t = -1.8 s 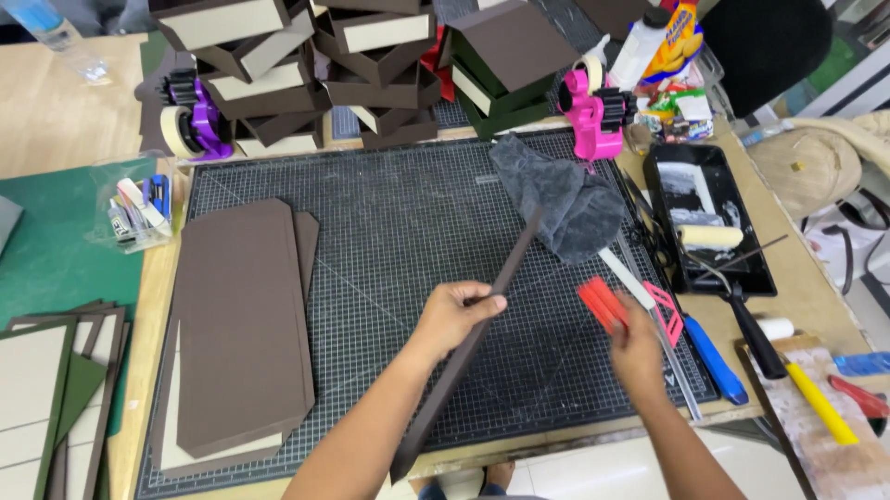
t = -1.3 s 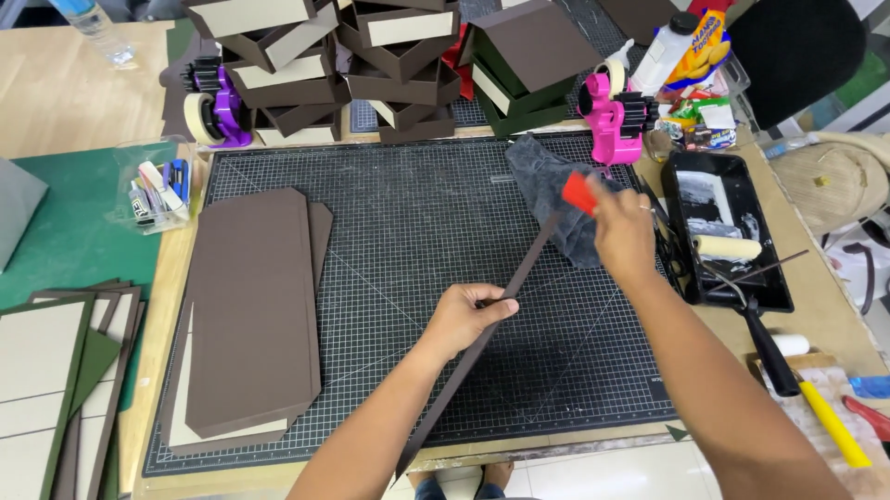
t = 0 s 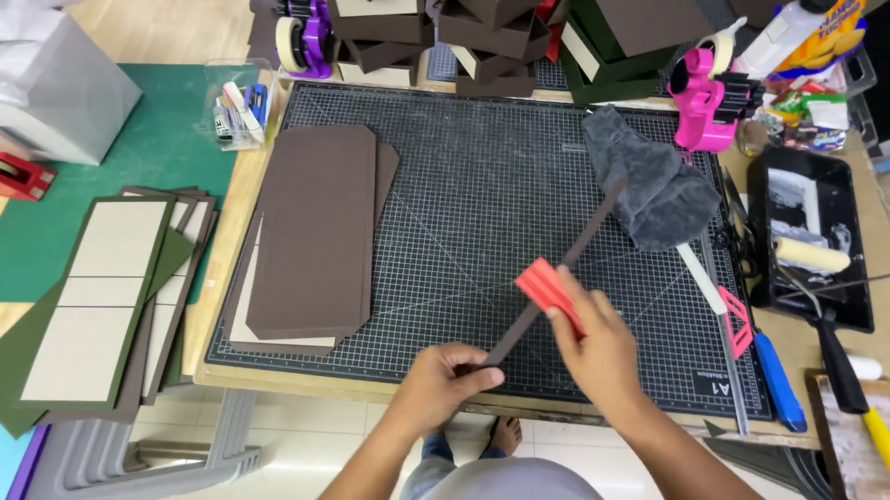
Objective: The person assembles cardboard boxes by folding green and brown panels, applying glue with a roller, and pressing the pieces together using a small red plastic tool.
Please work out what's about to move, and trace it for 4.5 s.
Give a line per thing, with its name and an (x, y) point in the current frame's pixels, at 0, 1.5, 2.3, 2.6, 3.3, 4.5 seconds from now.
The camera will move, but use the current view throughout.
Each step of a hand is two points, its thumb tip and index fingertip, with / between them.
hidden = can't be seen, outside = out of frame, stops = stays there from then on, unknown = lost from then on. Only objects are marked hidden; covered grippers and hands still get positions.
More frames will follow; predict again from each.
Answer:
long brown and cream cardboard panel: (545, 292) (597, 290) (613, 282) (612, 266) (631, 268) (636, 259)
small red plastic scraper: (551, 294) (681, 334) stops
glue roller with black handle: (818, 310) (818, 310) (818, 310) (818, 310) (826, 312) (812, 246)
left hand: (502, 377)/(491, 388) (592, 414)/(606, 349) (625, 253)/(603, 248) (629, 236)/(612, 231) (642, 256)/(622, 248) (645, 257)/(624, 250)
right hand: (548, 320)/(550, 274) (630, 329)/(635, 282) (629, 316)/(655, 270) (636, 330)/(675, 291) (823, 348)/(836, 325) (814, 259)/(816, 239)

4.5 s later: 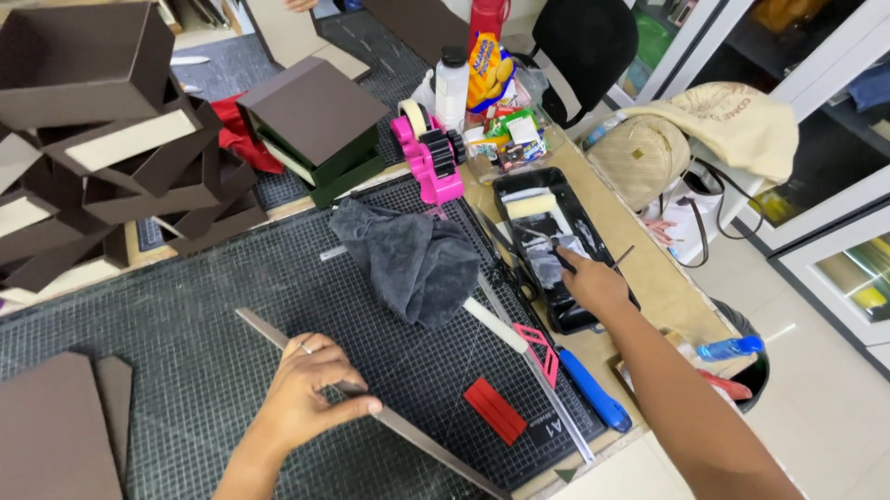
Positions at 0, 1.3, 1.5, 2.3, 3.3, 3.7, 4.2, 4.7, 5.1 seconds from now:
glue roller with black handle: (559, 253) (584, 274) (590, 270) (592, 289) outside outside outside outside outside
left hand: (379, 408)/(365, 400) (371, 427)/(354, 420) (375, 416)/(353, 411) (379, 405)/(358, 402) (372, 407)/(362, 398) (372, 415)/(361, 398) stops
right hand: (562, 270)/(558, 248) (598, 297)/(589, 275) (599, 295)/(594, 275) (602, 321)/(592, 294) outside outside outside outside outside

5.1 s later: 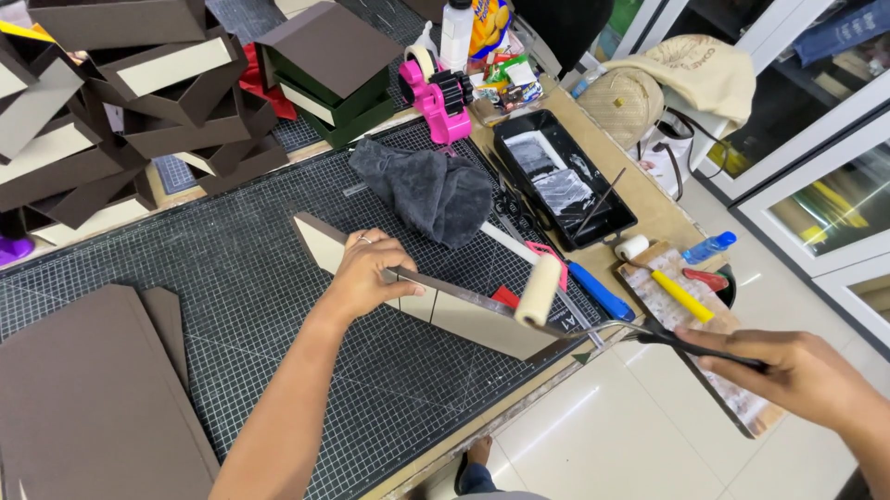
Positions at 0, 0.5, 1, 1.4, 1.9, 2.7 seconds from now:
long brown and cream cardboard panel: (432, 300) (430, 300) (404, 293) (421, 298) (408, 289) (415, 287)
glue roller with black handle: (637, 329) (596, 349) (587, 342) (460, 298) (389, 265) (382, 252)
left hand: (425, 295)/(414, 279) (421, 293)/(415, 273) (343, 260)/(352, 231) (318, 244)/(327, 216) (313, 239)/(320, 224) (314, 242)/(320, 224)
right hand: (715, 380)/(687, 336) (669, 391)/(635, 355) (653, 376)/(618, 333) (524, 336)/(498, 300) (443, 300)/(423, 268) (431, 286)/(416, 252)

